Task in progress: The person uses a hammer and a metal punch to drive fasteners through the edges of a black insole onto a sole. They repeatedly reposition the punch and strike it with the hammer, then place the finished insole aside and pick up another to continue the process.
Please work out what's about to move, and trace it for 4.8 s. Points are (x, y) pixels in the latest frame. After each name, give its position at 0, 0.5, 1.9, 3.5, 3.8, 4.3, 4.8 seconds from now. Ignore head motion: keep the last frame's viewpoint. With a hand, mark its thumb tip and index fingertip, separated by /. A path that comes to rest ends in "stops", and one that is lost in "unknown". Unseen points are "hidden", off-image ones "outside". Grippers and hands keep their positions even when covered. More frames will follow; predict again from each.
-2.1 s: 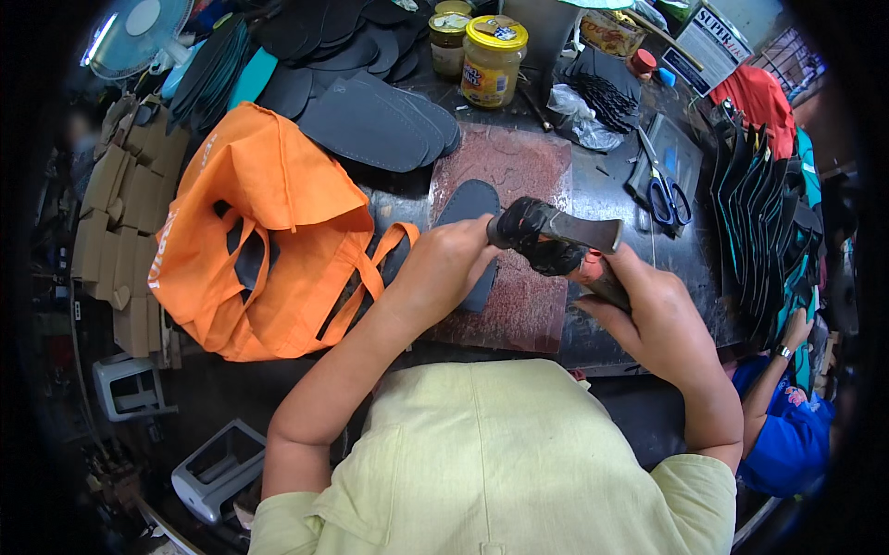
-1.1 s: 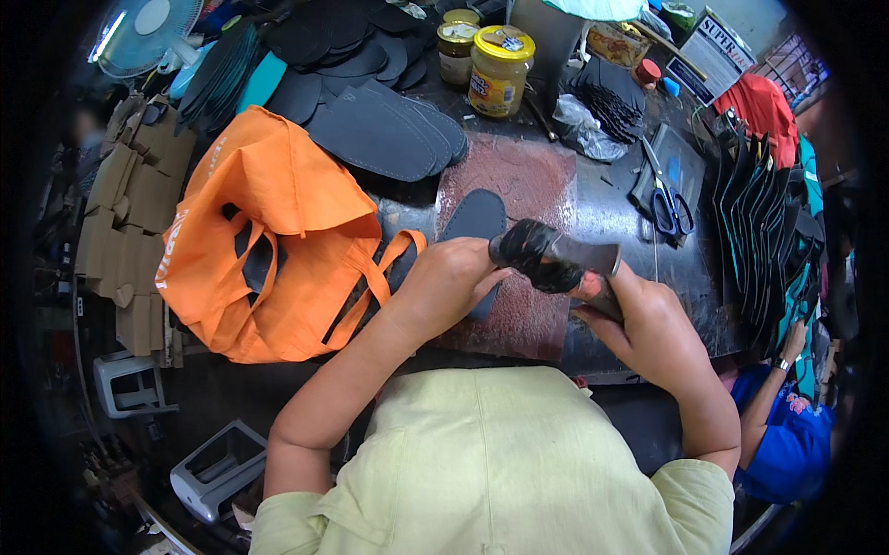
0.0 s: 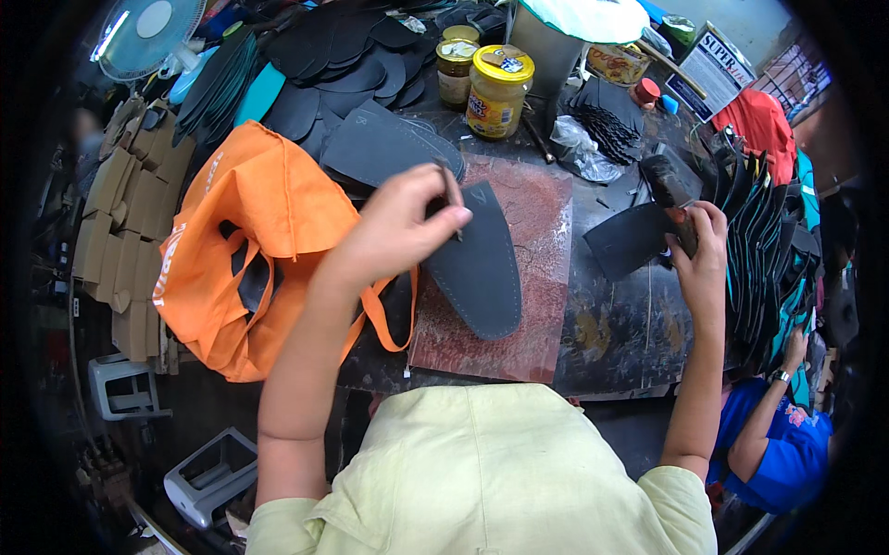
hammer with black-taped head: (672, 197) (566, 268) (561, 249) (583, 269) (562, 309) (563, 289) (579, 274)
metal punch: (451, 194) (486, 214) hidden (472, 226) (430, 212) (410, 195) (483, 215)
black insole piece: (472, 261) (480, 273) (480, 273) (480, 273) (473, 268) (465, 240) (464, 240)
left hand: (466, 216)/(454, 209) (501, 228)/(484, 228) (511, 251)/(499, 238) (488, 244)/(474, 239) (449, 227)/(436, 227) (433, 202)/(424, 202) (496, 229)/(486, 228)
right hand: (678, 236)/(689, 206) (583, 312)/(591, 272) (585, 302)/(592, 254) (598, 322)/(609, 277) (580, 354)/(586, 311) (575, 333)/(584, 293) (593, 321)/(603, 275)

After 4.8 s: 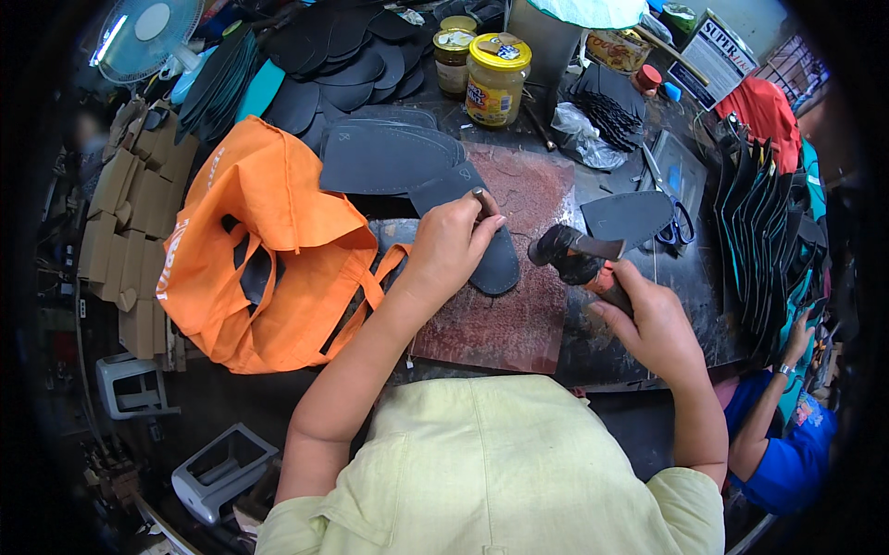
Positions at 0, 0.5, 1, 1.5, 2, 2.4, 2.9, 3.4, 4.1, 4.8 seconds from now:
hammer with black-taped head: (582, 261) (634, 219) (567, 225) (562, 229) (589, 281) (588, 282) (586, 283) (584, 285) (616, 253) (590, 257)
metal punch: (485, 203) (495, 206) (491, 202) (489, 206) (488, 209) (472, 203) (471, 203) (459, 206) (488, 209) (497, 215)
left hand: (497, 217)/(488, 216) (505, 222)/(493, 216) (502, 228)/(492, 216) (510, 235)/(500, 221) (507, 217)/(505, 218) (491, 206)/(490, 206) (492, 207)/(490, 204) (485, 212)/(483, 210) (505, 227)/(505, 233) (509, 232)/(499, 229)
right hand: (598, 309)/(606, 262) (621, 281)/(643, 214) (593, 288)/(598, 222) (587, 287)/(599, 234) (606, 307)/(626, 287) (542, 285)/(533, 264) (502, 295)/(489, 262) (605, 281)/(609, 241) (617, 302)/(625, 262) (606, 305)/(613, 258)

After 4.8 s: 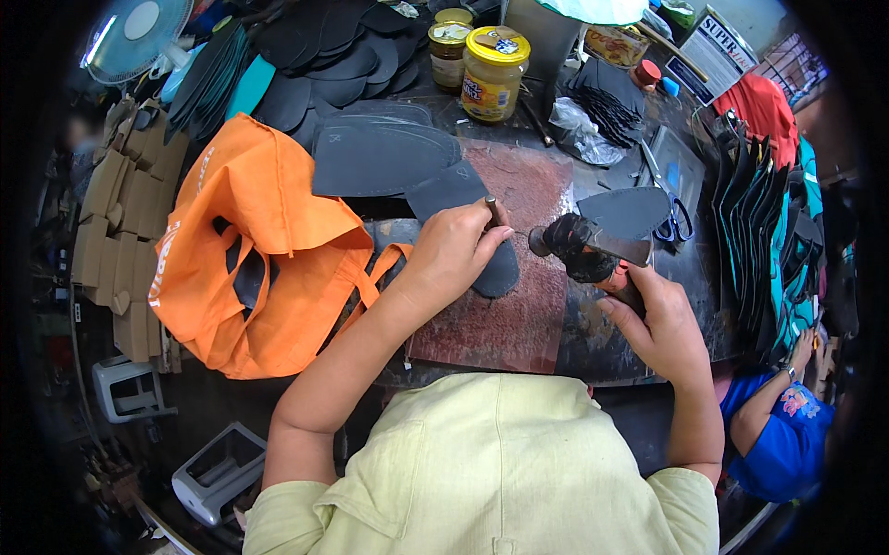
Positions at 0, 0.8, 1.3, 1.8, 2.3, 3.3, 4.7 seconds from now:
hammer with black-taped head: (590, 257) (566, 241) (660, 247) (639, 237) (620, 238) (596, 262) (568, 267)
metal punch: (495, 212) (502, 219) (507, 224) (504, 224) (507, 231) (443, 180) (438, 204)
black insole piece: (464, 229) (464, 229) (464, 229) (464, 229) (464, 229) (464, 229) (474, 244)
left hand: (507, 230)/(497, 227) (512, 241)/(501, 230) (510, 241)/(497, 233) (508, 244)/(499, 234) (509, 251)/(498, 243) (461, 200)/(446, 192) (453, 215)/(443, 212)
right hand: (606, 304)/(613, 257) (590, 297)/(600, 249) (602, 314)/(629, 247) (620, 303)/(641, 242) (613, 309)/(628, 252) (605, 317)/(619, 268) (582, 306)/(589, 262)

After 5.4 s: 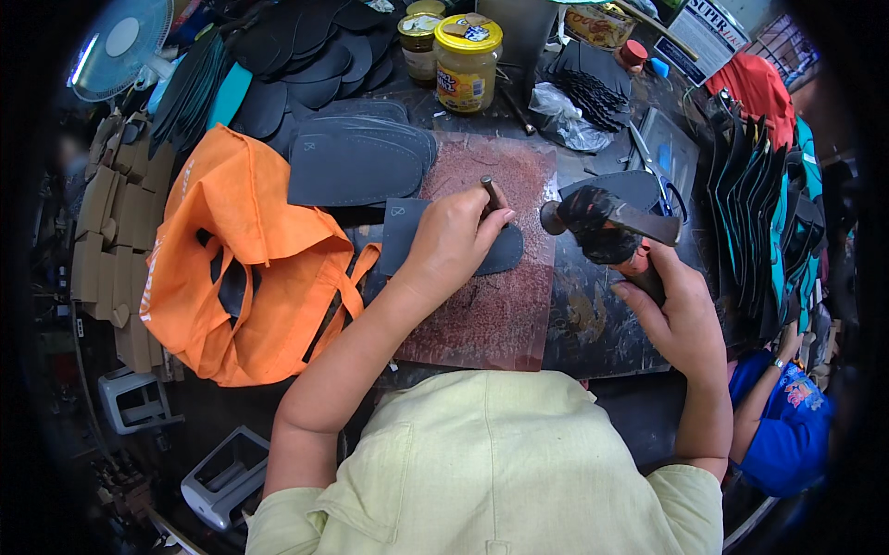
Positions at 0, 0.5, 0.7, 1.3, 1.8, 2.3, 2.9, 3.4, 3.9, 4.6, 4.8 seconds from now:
hammer with black-taped head: (611, 233) (671, 223) (566, 227) (614, 222) (592, 225) (582, 231) (579, 237) (683, 253) (592, 249) (556, 249) (580, 244)
metal punch: (493, 193) (505, 203) (505, 202) (505, 200) (505, 200) hidden hidden (523, 224) (471, 209) (484, 182) (485, 178)
black insole piece: (449, 237) (449, 237) (449, 237) (449, 237) (449, 237) (449, 237) (449, 237) (449, 237) (443, 269) (459, 281) (459, 282)
left hand: (505, 214)/(497, 209) (511, 222)/(496, 214) (513, 228)/(504, 221) (516, 222)/(499, 214) (516, 225)/(503, 217) (525, 234)/(520, 221) (527, 242)/(513, 228) (526, 241)/(514, 230) (470, 235)/(457, 220) (496, 197)/(486, 194) (499, 200)/(486, 197)
right hand: (624, 290)/(632, 238) (631, 286)/(653, 240) (596, 282)/(606, 237) (619, 296)/(636, 232) (607, 291)/(622, 239) (602, 291)/(615, 241) (598, 296)/(611, 252) (618, 301)/(649, 237) (609, 299)/(620, 251) (580, 295)/(590, 254) (599, 292)/(608, 250)

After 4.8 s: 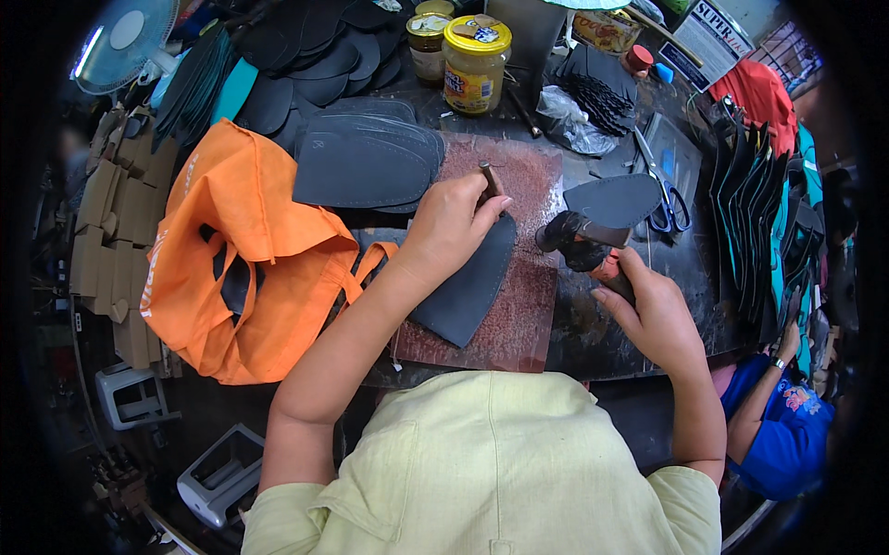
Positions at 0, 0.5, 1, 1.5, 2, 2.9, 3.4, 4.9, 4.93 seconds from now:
hammer with black-taped head: (585, 247) (672, 203) (592, 197) (567, 217) (602, 207) (644, 219) (675, 207) (617, 226) (638, 224)
metal punch: (492, 179) (502, 186) (496, 185) (499, 188) (502, 191) (516, 210) (508, 207) (501, 223) (501, 223)
left hand: (506, 202)/(492, 198) (507, 209)/(492, 200) (506, 208)/(489, 204) (520, 219)/(508, 206) (517, 210)/(502, 202) (518, 226)/(510, 211) (516, 229)/(501, 216) (508, 245)/(502, 231) (508, 246)/(503, 231)
right hand: (603, 295)/(613, 253) (620, 273)/(647, 220) (599, 261)/(613, 202) (589, 272)/(597, 223) (616, 282)/(631, 232) (600, 279)/(622, 225) (607, 278)/(639, 234) (609, 297)/(627, 242) (611, 296)/(632, 240)

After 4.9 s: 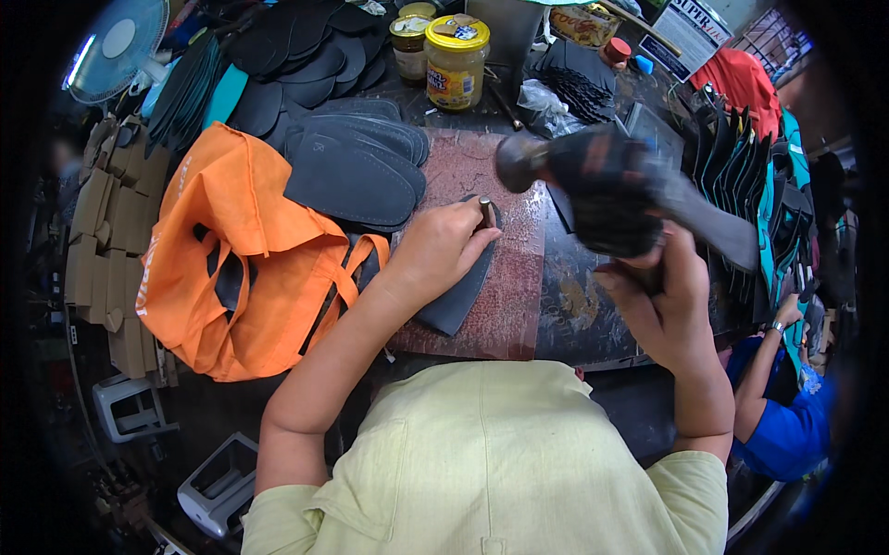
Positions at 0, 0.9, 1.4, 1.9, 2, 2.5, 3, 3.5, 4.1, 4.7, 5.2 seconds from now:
hammer with black-taped head: (617, 198) (557, 229) (555, 236) (557, 238) (606, 221) (568, 239) (538, 271) (538, 271) (562, 262) (521, 193) (482, 201)
metal punch: (486, 212) hidden hidden hidden (479, 234) (473, 238) hidden hidden (473, 267) (359, 186) (300, 181)
black insole piece: (451, 269) (451, 269) (451, 269) (451, 269) (451, 269) (451, 269) (451, 269) (451, 269) (451, 269) (451, 269) (470, 260)
left hand: (494, 234)/(488, 220) (488, 247)/(482, 234) (491, 253)/(481, 240) (488, 258)/(479, 246) (488, 260)/(481, 245) (485, 262)/(477, 251) (487, 275)/(479, 261) (484, 280)/(479, 264) (480, 284)/(473, 273) (388, 202)/(376, 199) (318, 187)/(308, 187)
right hand: (595, 271)/(611, 213) (582, 291)/(592, 239) (586, 299)/(596, 239) (587, 298)/(592, 249) (595, 293)/(611, 233) (588, 305)/(592, 242) (573, 319)/(571, 262) (575, 323)/(571, 262) (585, 322)/(588, 253) (542, 238)/(551, 210) (532, 236)/(523, 196)

